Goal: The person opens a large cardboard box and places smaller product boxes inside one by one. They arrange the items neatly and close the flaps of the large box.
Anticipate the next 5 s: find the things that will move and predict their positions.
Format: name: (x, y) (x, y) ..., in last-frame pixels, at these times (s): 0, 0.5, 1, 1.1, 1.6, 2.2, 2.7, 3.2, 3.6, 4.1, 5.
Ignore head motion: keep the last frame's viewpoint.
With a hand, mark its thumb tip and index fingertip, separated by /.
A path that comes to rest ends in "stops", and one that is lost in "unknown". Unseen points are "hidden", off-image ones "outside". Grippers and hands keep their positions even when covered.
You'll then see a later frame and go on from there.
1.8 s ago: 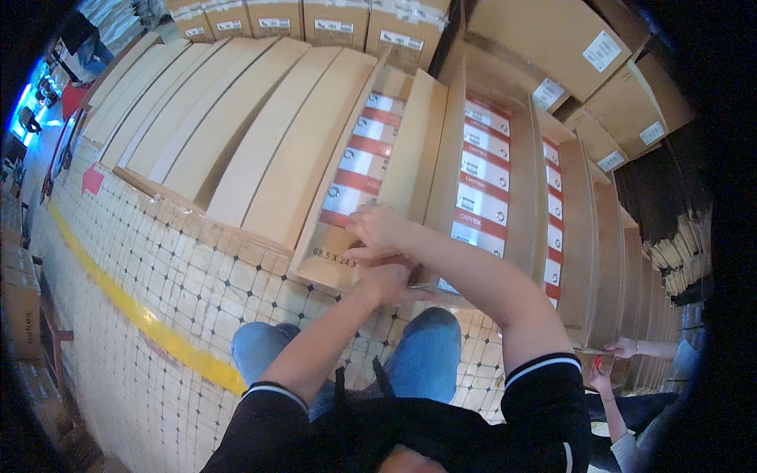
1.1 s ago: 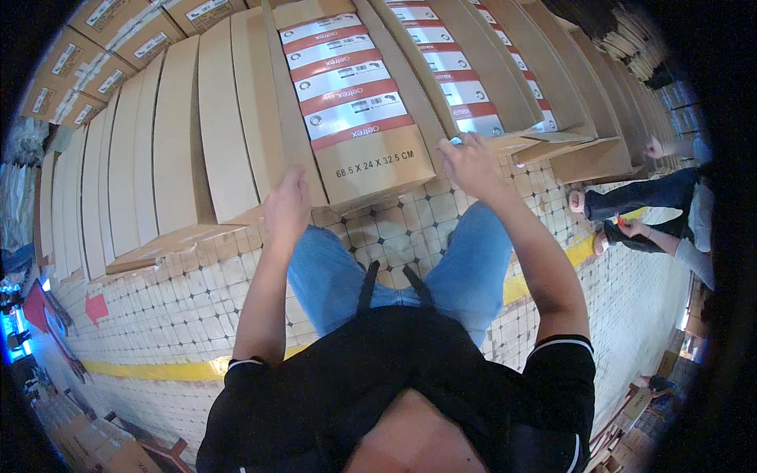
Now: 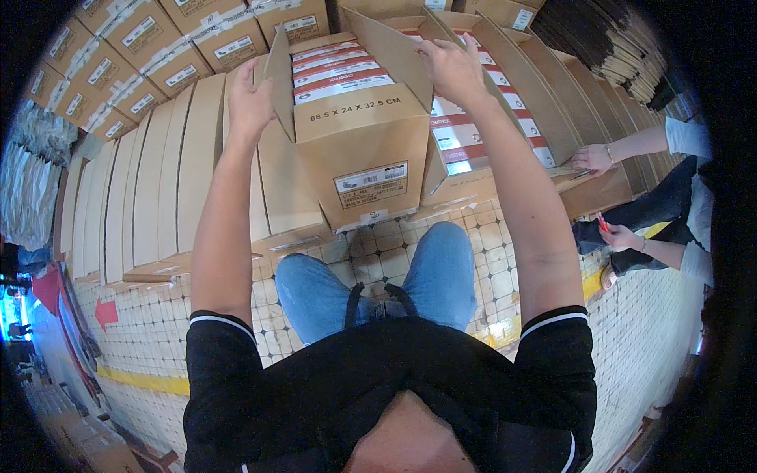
large cardboard carton of shoe boxes: (352, 106) (351, 109) (349, 121) (348, 119) (349, 119) (356, 136) (346, 119) (344, 113) stops
left hand: (271, 82)/(258, 63) (276, 104)/(261, 84) (325, 204)/(306, 173) (328, 212)/(307, 180) (332, 219)/(309, 186) (324, 231)/(311, 176) (330, 232)/(313, 181) (334, 241)/(317, 186) (335, 240)/(320, 189) (336, 239)/(319, 188) (331, 239)/(313, 187)
right hand: (426, 57)/(422, 47) (419, 79)/(417, 75) (421, 171)/(418, 164) (419, 175)/(414, 161) (344, 173)/(354, 163) (363, 212)/(379, 213) (372, 121)/(366, 141) (352, 41)/(346, 57) (359, 38)/(350, 51) outside (379, 126)/(383, 116)

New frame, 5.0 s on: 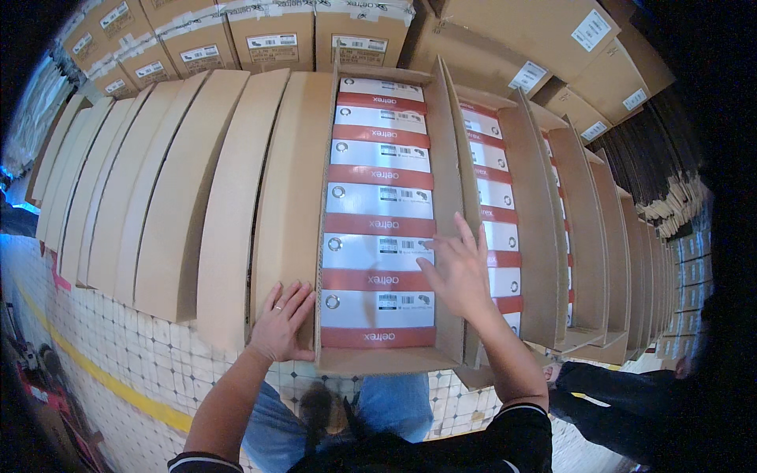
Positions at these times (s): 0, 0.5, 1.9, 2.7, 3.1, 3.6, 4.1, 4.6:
large cardboard carton of shoe boxes: (381, 203) (381, 207) (398, 210) stops
large cardboard carton of shoe boxes: (261, 195) (261, 195) (268, 213) (265, 203) (262, 211) (264, 217) (233, 249) (271, 214)
left hand: (315, 357)/(311, 294) (316, 357)/(312, 292) (233, 322)/(214, 285) (170, 224)/(175, 221) (184, 244)/(184, 241) (213, 295)/(210, 289) (189, 307)/(189, 280) (184, 265)/(166, 243)
right hand: (423, 261)/(431, 246) (423, 257)/(430, 243) (283, 338)/(288, 305) (301, 226)/(324, 204) (300, 241)/(322, 231) (304, 302)/(321, 299) (239, 356)/(244, 339) (243, 312)/(252, 284)

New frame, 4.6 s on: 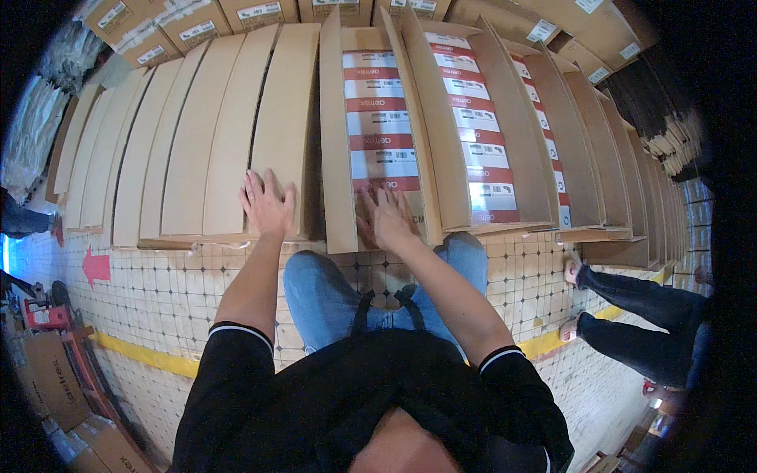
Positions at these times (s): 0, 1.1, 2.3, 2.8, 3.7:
large cardboard carton of shoe boxes: (378, 130) (375, 148) (380, 148) (379, 147) (384, 139)
right hand: (362, 217)/(369, 189) (379, 295)/(377, 255) (375, 281)/(371, 247) (375, 282)/(371, 245) (370, 145)/(372, 138)

